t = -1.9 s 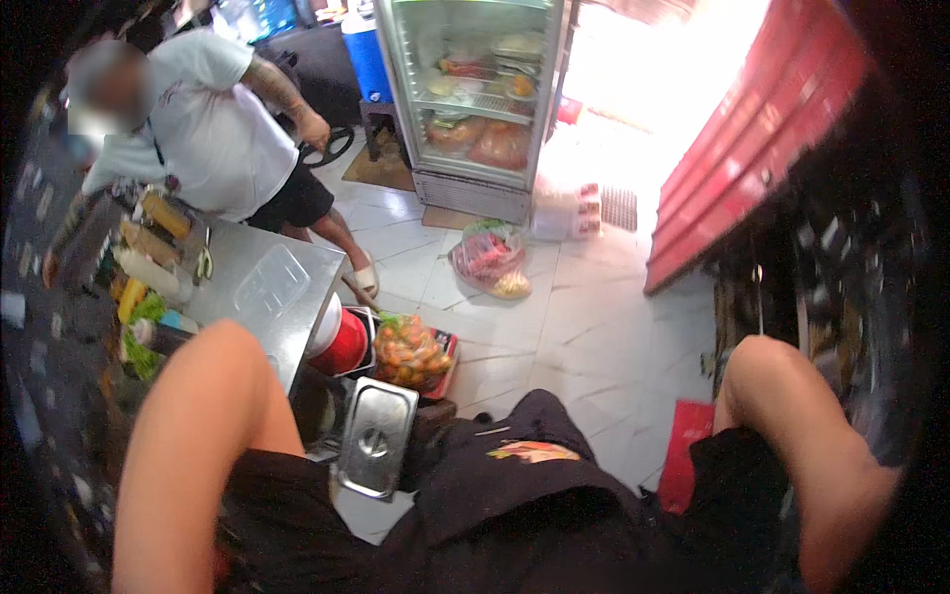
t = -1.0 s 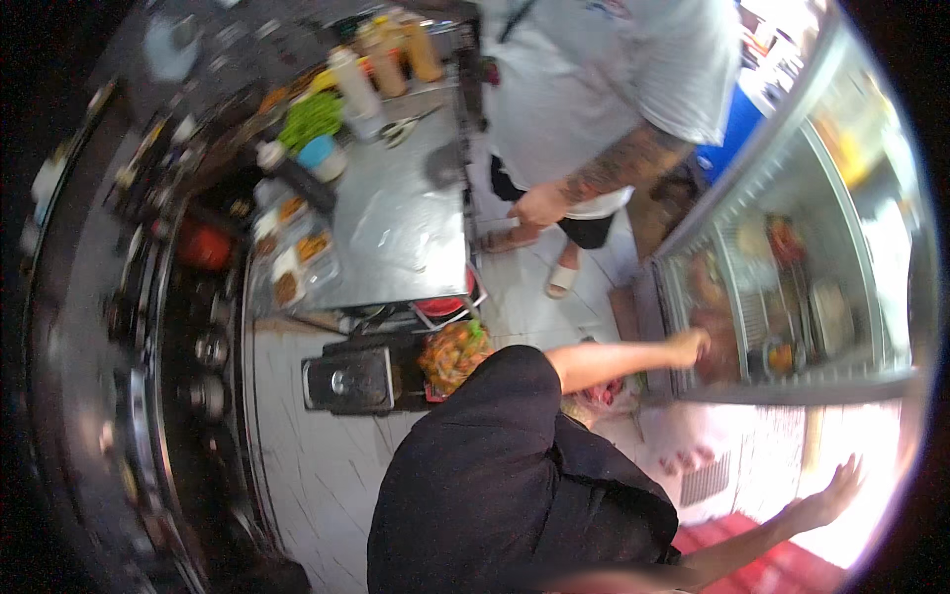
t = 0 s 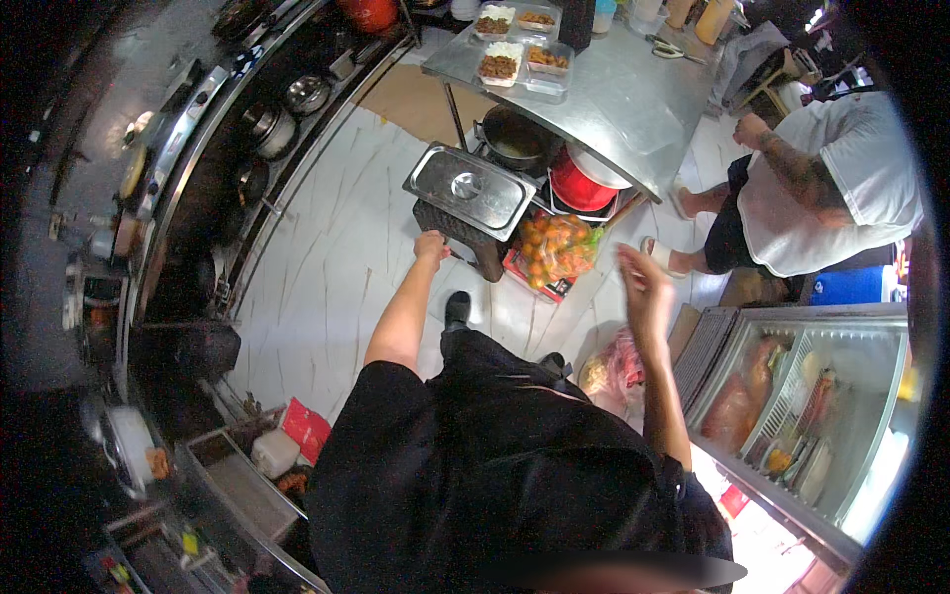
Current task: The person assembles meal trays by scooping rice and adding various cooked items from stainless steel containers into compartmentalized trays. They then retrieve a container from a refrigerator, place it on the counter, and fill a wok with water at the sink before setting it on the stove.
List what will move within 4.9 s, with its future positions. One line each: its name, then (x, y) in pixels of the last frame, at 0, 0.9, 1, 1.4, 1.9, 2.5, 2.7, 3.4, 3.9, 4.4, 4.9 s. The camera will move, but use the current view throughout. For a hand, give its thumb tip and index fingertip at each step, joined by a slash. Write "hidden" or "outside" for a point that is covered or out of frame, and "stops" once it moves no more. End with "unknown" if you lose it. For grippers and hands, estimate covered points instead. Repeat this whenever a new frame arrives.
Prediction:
large stainless steel pan lid with handle: (469, 189) (516, 221) (542, 259) (562, 298) (471, 193) stops
glass refrigerator door: (802, 423) (802, 423) (802, 423) (802, 423) (802, 423) (802, 423) (802, 423) (802, 423) (802, 423) (837, 431) (844, 397)
left hand: (438, 238)/(438, 233) (444, 234)/(445, 233) (450, 230)/(453, 230) (464, 243)/(470, 246) (429, 207)/(421, 198) (416, 218)/(411, 213) (382, 256)/(382, 258) (462, 281)/(464, 285) (775, 313)/(771, 317) (862, 324)/(872, 303) (868, 333)/(878, 320)
right hand: (621, 262)/(619, 247) (520, 237)/(525, 218) (548, 274)/(556, 249) (562, 316)/(575, 294) (474, 209)/(475, 189) (493, 219)/(495, 194) (515, 263)/(526, 239) (541, 384)/(556, 375) (605, 475)/(610, 472) (634, 431)/(623, 432) (755, 358)/(750, 362)

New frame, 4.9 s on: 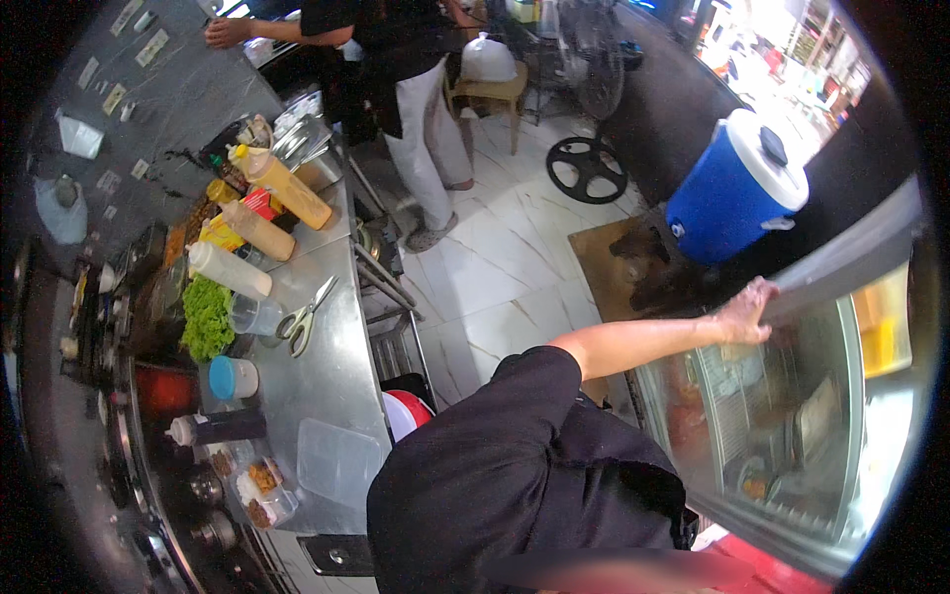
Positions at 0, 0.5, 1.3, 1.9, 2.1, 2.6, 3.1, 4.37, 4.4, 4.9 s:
glass refrigerator door: (779, 408) (797, 358) outside (709, 590) stops
tray of red and white crab sticks: hidden hidden hidden (802, 430) (802, 430) (798, 434) (774, 413) (776, 391) (777, 392) (782, 399)
left hand: (767, 333)/(774, 293) (750, 338)/(766, 314) (752, 396)/(755, 403) (816, 406)/(808, 401) (841, 401)/(834, 399) (826, 344)/(820, 346) (828, 347)/(823, 348) (791, 403)/(789, 394) (789, 408)/(786, 399) (800, 434)/(801, 423)
right hand: (657, 430)/(656, 433) (636, 409)/(640, 409) (541, 478)/(533, 494) (650, 467)/(650, 470) (765, 447)/(761, 450) (795, 434)/(789, 443) (745, 439)/(743, 449) (751, 387)/(742, 401) (752, 387)/(742, 403) (687, 438)/(690, 439)

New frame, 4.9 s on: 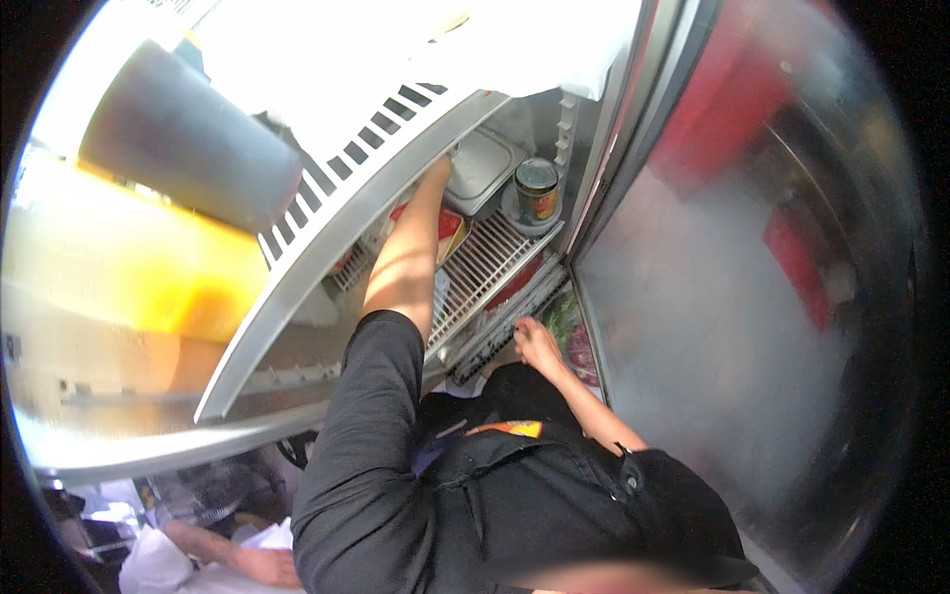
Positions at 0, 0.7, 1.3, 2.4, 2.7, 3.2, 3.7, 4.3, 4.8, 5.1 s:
small flat steel container lid: (477, 166) (452, 153) (477, 163) (464, 149) (464, 149) (464, 149) (464, 149) (464, 149) hidden hidden
left hand: (450, 147)/(437, 149) (433, 133)/(415, 139) (467, 181)/(450, 168) (441, 586)/outside (427, 517)/(440, 528) (454, 490)/(459, 491) (509, 420)/(510, 420) (659, 416)/(661, 414) (767, 337)/(763, 336) (835, 277)/(826, 277)
right hand: (521, 333)/(520, 320) (566, 390)/(568, 382) (620, 439)/(617, 438) (493, 450)/(514, 440) (463, 481)/(471, 469) (423, 543)/(429, 535) (460, 540)/(468, 533) (663, 508)/(669, 498) (781, 411)/(783, 403) (768, 402)/(768, 398)

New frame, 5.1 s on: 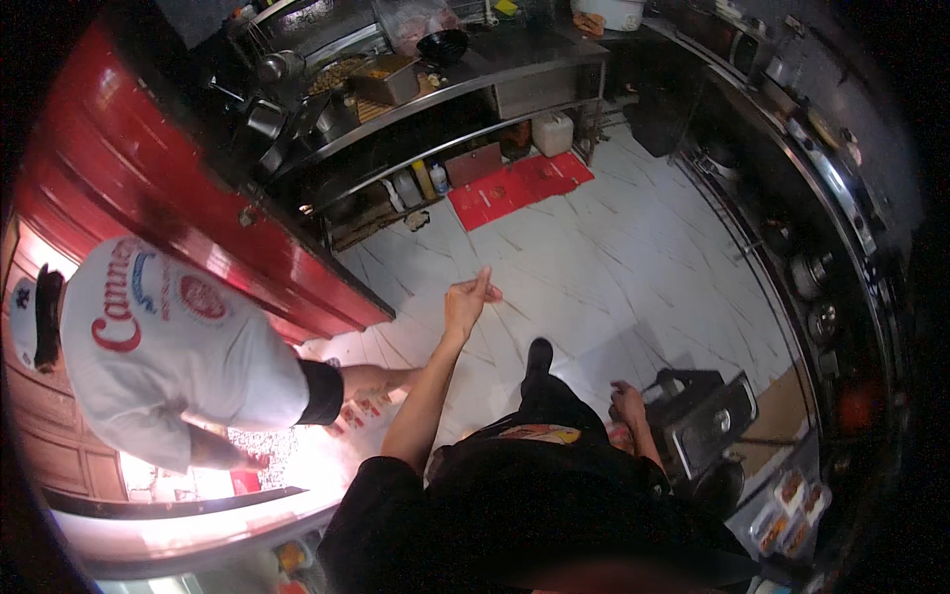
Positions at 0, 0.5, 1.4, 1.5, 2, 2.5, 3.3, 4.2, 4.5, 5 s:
steel pan of yellow mashed food: (384, 80) (384, 80) (400, 79) (396, 79) (498, 103) (736, 177) (893, 370) hidden hidden hidden
left hand: (487, 277)/(486, 283) (392, 139)/(394, 140) (414, 90)/(416, 95) (423, 89)/(425, 93) (530, 92)/(529, 95) (716, 156)/(725, 150) (888, 355)/(893, 360) unknown
right hand: (609, 391)/(609, 382) (617, 308)/(614, 305) (498, 172)/(496, 166) (538, 221)/(541, 217) (589, 369)/(587, 368) (708, 320)/(711, 318) (854, 399)/(850, 402) (855, 505)/(843, 520) unknown

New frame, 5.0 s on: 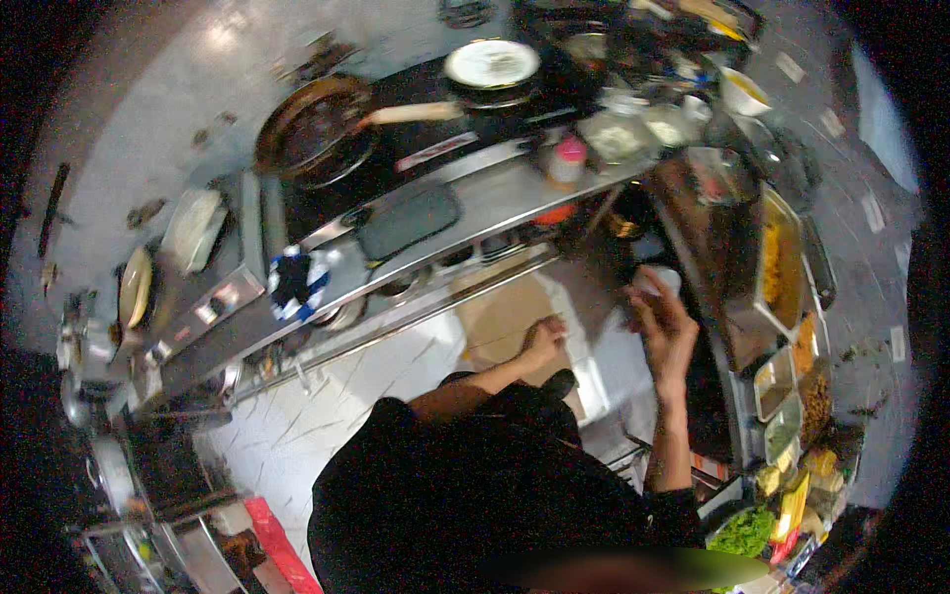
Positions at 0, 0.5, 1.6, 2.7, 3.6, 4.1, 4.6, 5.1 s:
clear container of white food: (194, 229) (194, 229) (197, 227) (498, 562) outside outside outside hidden
left hand: (560, 330)/(562, 319) (385, 430)/(382, 425) (173, 251)/(184, 247) (432, 496)/(456, 483) (462, 591)/(466, 584) (442, 531)/(445, 524) (360, 464)/(365, 455) (264, 420)/(260, 417)
right hand: (637, 301)/(636, 287) (371, 222)/(394, 215) (380, 219)/(379, 213) outside/(477, 579) outside outside/(433, 589) (422, 583)/(422, 576) (391, 535)/(393, 536)

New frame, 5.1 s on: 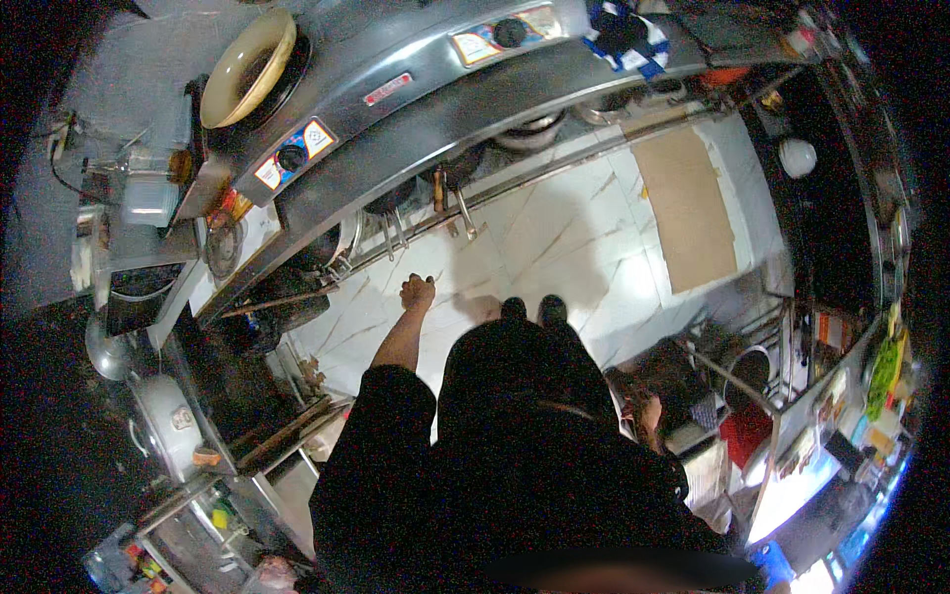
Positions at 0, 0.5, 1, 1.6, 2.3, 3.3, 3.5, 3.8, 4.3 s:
small steel wok with wooden handle: (450, 168) (441, 172) (380, 231) (261, 495) (242, 571) (257, 560) stops
left hand: (429, 276)/(418, 275) (448, 189)/(440, 199) (433, 268)/(435, 273) (345, 477)/(345, 480) (280, 546)/(282, 548) (272, 543)/(275, 547) (274, 542)/(276, 544) stops
right hand: (627, 394)/(625, 396) (614, 366)/(618, 367) (627, 347)/(629, 344) (429, 311)/(424, 306) (238, 514)/(238, 509) (258, 522)/(253, 520) stops

